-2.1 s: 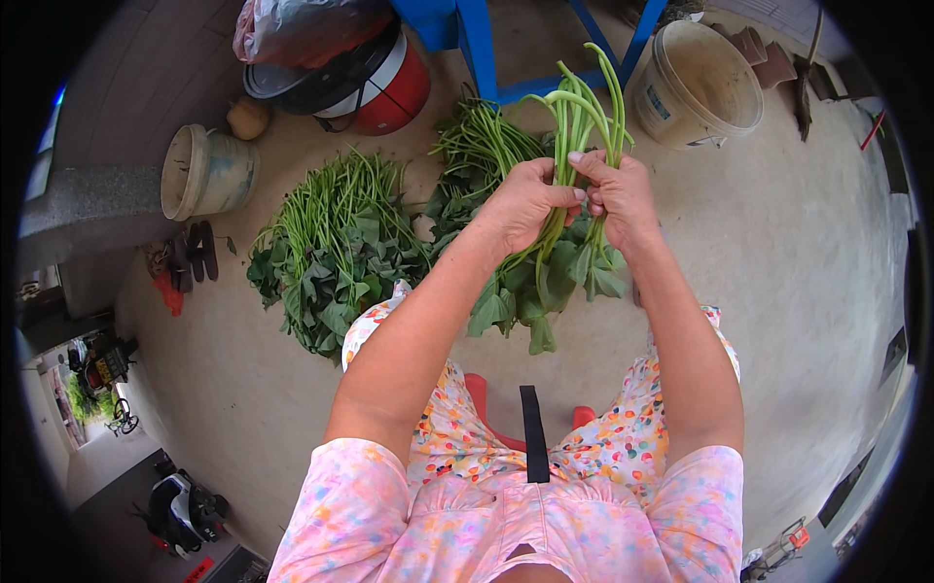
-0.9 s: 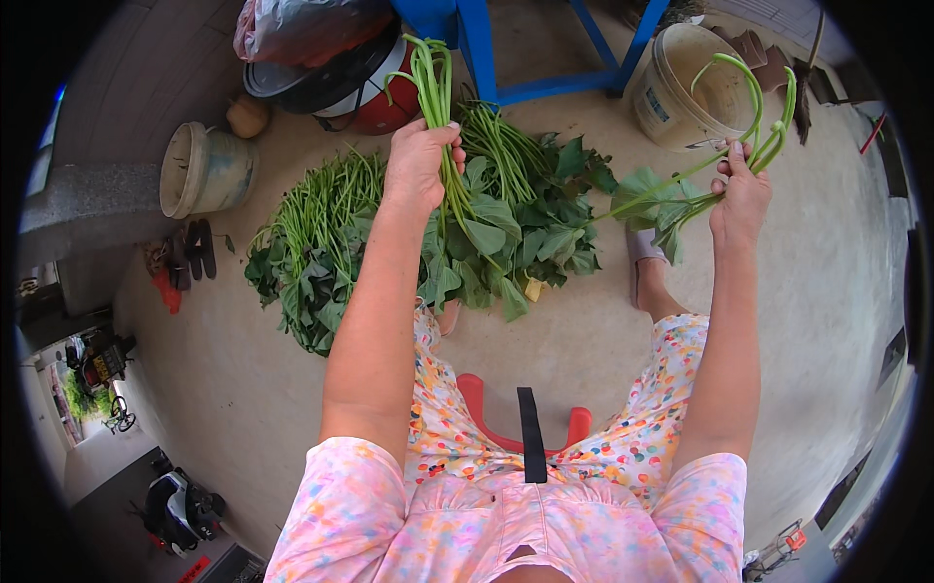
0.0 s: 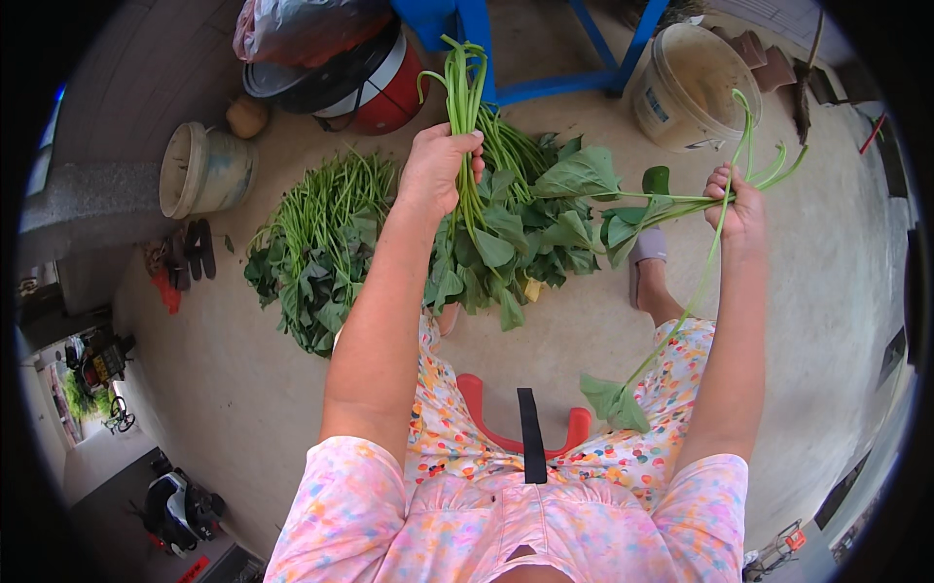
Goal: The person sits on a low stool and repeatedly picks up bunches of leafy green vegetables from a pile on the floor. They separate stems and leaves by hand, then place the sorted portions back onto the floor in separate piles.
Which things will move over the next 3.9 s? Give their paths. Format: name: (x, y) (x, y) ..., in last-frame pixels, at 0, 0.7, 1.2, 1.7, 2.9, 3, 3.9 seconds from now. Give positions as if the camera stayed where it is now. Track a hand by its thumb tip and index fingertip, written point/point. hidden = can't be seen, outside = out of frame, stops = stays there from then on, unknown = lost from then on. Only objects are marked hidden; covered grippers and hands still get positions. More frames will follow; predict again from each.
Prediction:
bunch of leafy green stems: (468, 189) (488, 193) (521, 207) (555, 212) (421, 170) (412, 173) (405, 186)
handful of leafy green stems: (700, 201) (688, 196) (653, 199) (621, 195) (701, 187) (702, 188) (705, 197)
left hand: (480, 132)/(477, 135) (500, 134)/(502, 136) (538, 152)/(541, 151) (577, 182)/(577, 178) (406, 102)/(404, 108) (386, 106)/(386, 110) (387, 116)/(383, 119)
right hand: (732, 162)/(725, 162) (707, 142)/(702, 147) (638, 143)/(647, 151) (597, 137)/(606, 151) (751, 145)/(742, 148) (758, 151)/(749, 151) (780, 180)/(773, 170)

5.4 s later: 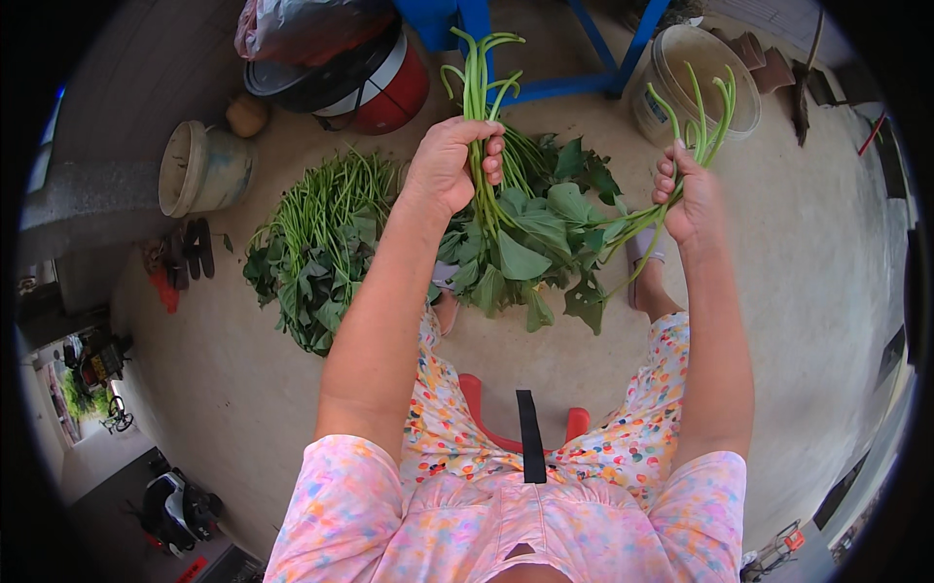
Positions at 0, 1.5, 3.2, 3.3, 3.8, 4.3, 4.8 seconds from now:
bunch of leafy green stems: (485, 197) (455, 184) (387, 180) (387, 179) (380, 164) (434, 167) (513, 181)
handful of leafy green stems: (664, 207) (676, 202) (611, 218) (607, 214) (513, 168) hidden hidden
left hand: (494, 125)/(499, 130) (470, 113)/(471, 120) (377, 114)/(377, 124) (374, 114)/(375, 124) (375, 120)/(377, 130) (433, 115)/(434, 124) (529, 135)/(538, 143)
right hand: (676, 139)/(670, 152) (683, 141)/(677, 141) (600, 175)/(610, 183) (592, 172)/(605, 180) (489, 165)/(515, 140) (535, 169)/(539, 156) (598, 202)/(592, 198)

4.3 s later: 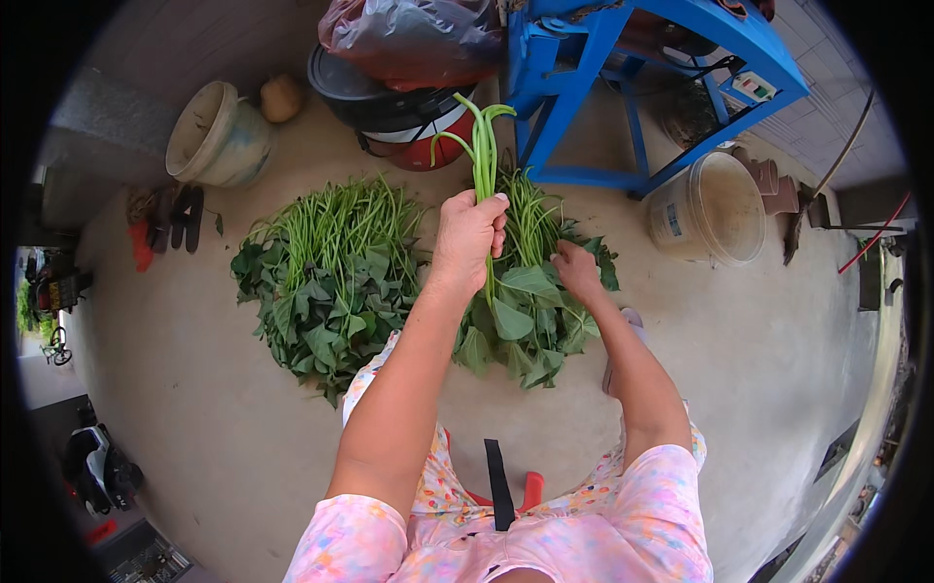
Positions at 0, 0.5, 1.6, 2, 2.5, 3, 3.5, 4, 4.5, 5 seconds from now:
bunch of leafy green stems: (490, 248) (556, 282) (570, 326) (571, 314) (510, 267) (507, 265) (513, 273) (540, 289) (565, 319) (554, 299)
small bundle of leafy green stems: hidden hidden hidden (624, 283) (644, 298) (636, 303) (630, 309) (635, 334) (624, 302) (633, 301)
left hand: (506, 198)/(502, 206) (583, 245)/(587, 253) (605, 307)/(604, 305) (600, 289)/(599, 289) (525, 197)/(526, 205) (526, 198)/(524, 206) (535, 206)/(534, 216) (572, 244)/(568, 249) (606, 288)/(598, 292) (588, 265)/(583, 273)
right hand: (555, 256)/(561, 244) (616, 314)/(610, 307) (612, 278)/(607, 283) (625, 275)/(621, 286) (687, 283)/(676, 283) (691, 285)/(684, 285) (688, 280)/(682, 283) (668, 270)/(664, 281) (624, 267)/(620, 271) (640, 268)/(638, 280)

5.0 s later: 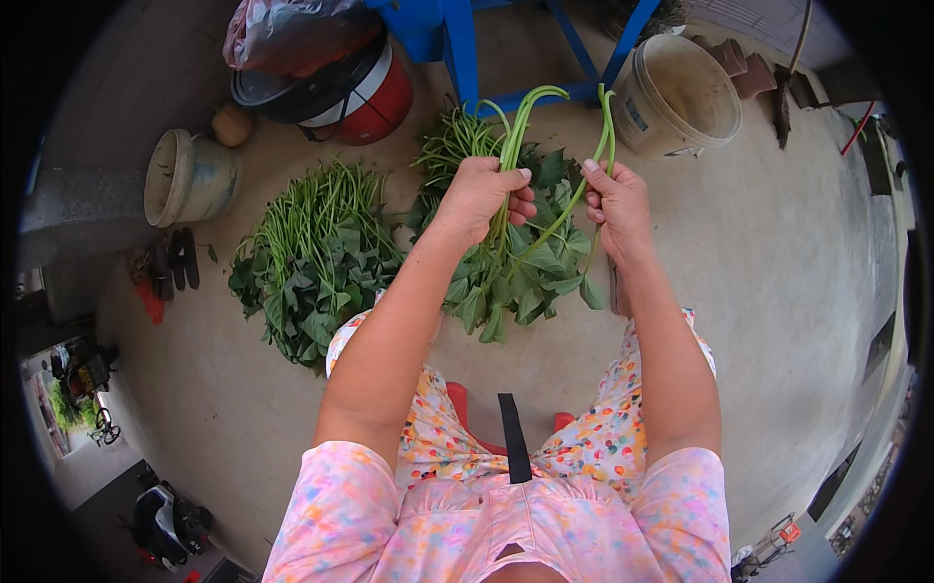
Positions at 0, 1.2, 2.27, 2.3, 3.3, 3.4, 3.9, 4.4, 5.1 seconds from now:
bunch of leafy green stems: (502, 216) (447, 208) (509, 219) (510, 218) (502, 213) (487, 207) (441, 183) (444, 186) (473, 195)
small bundle of leafy green stems: (591, 197) (654, 223) (596, 233) (594, 233) (610, 221) (616, 207) (636, 203) (632, 215) (626, 227)
left hand: (527, 172)/(525, 181) (457, 131)/(456, 144) (524, 157)/(529, 168) (527, 159)/(530, 171) (523, 160)/(519, 170) (507, 148)/(504, 159) (437, 118)/(433, 124) (439, 118)/(437, 125) (478, 136)/(484, 143)
right hand: (587, 161)/(590, 173) (703, 167)/(692, 165) (579, 166)/(582, 170) (577, 166)/(580, 171) (609, 160)/(600, 161) (621, 156)/(610, 157) (700, 158)/(684, 150) (694, 159)/(681, 155) (647, 150)/(641, 158)

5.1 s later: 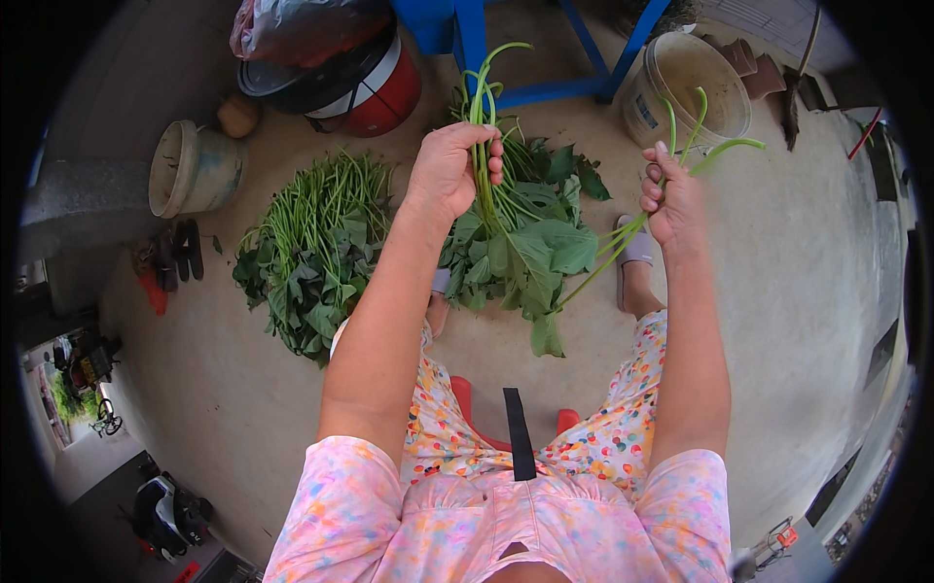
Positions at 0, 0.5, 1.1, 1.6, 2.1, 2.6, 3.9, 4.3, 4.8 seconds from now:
bunch of leafy green stems: (483, 187) (535, 205) (509, 182) (446, 164) (458, 173) (475, 178) (559, 203) (534, 176) (445, 149)
small bundle of leafy green stems: (636, 223) (597, 224) (601, 219) (640, 219) (635, 221) (635, 218) (589, 225) (604, 204) (639, 210)
left hand: (489, 128)/(495, 134) (560, 174)/(554, 183) (532, 150)/(527, 161) (460, 116)/(455, 128) (472, 119)/(470, 129) (479, 117)/(493, 130) (590, 186)/(587, 195) (552, 142)/(557, 147) (446, 104)/(455, 104)
right hand: (658, 145)/(652, 153) (589, 154)/(592, 162) (595, 159)/(603, 163) (673, 154)/(668, 153) (676, 154)/(665, 152) (665, 150)/(657, 152) (590, 153)/(593, 158) (606, 151)/(609, 151) (703, 149)/(689, 148)

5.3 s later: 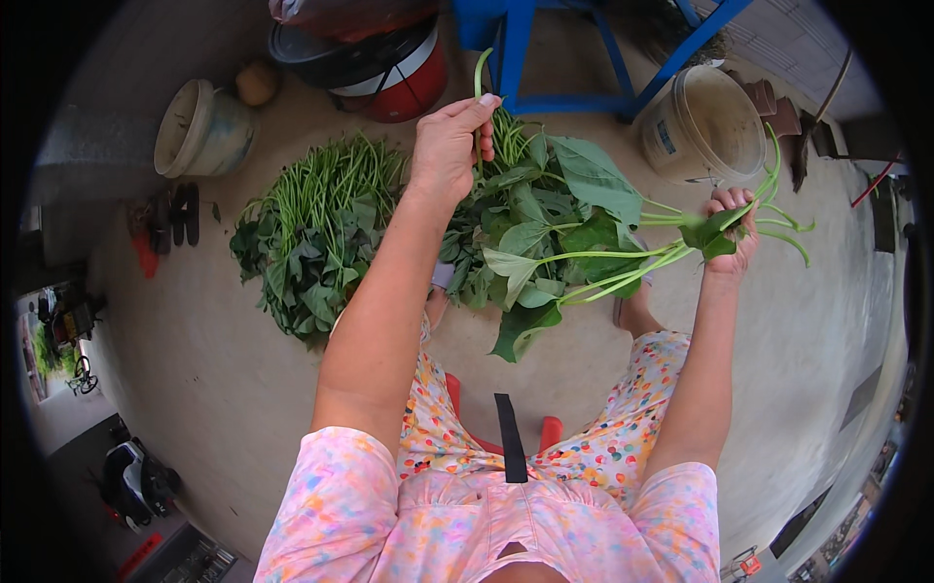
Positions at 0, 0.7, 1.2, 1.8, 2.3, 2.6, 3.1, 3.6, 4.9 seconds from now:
bunch of leafy green stems: (479, 149) (517, 168) (564, 227) hidden hidden hidden hidden hidden hidden
small bundle of leafy green stems: (657, 248) (656, 257) (615, 246) (619, 214) (560, 206) (604, 224) (598, 258) (498, 232) (524, 197)
left hand: (491, 99)/(498, 103) (540, 132)/(540, 135) (603, 221)/(606, 209) (598, 218)/(604, 194) (607, 208)/(611, 200) (649, 231)/(641, 230) (630, 245)/(619, 245) (478, 167)/(467, 180) (449, 167)/(446, 159)
right hand: (759, 201)/(750, 200) (715, 177)/(695, 180) (652, 161)/(639, 174) (681, 168)/(674, 174) (697, 181)/(688, 187) (686, 173)/(678, 185) (635, 177)/(624, 178) (620, 189)/(611, 187) (609, 178)/(601, 177)

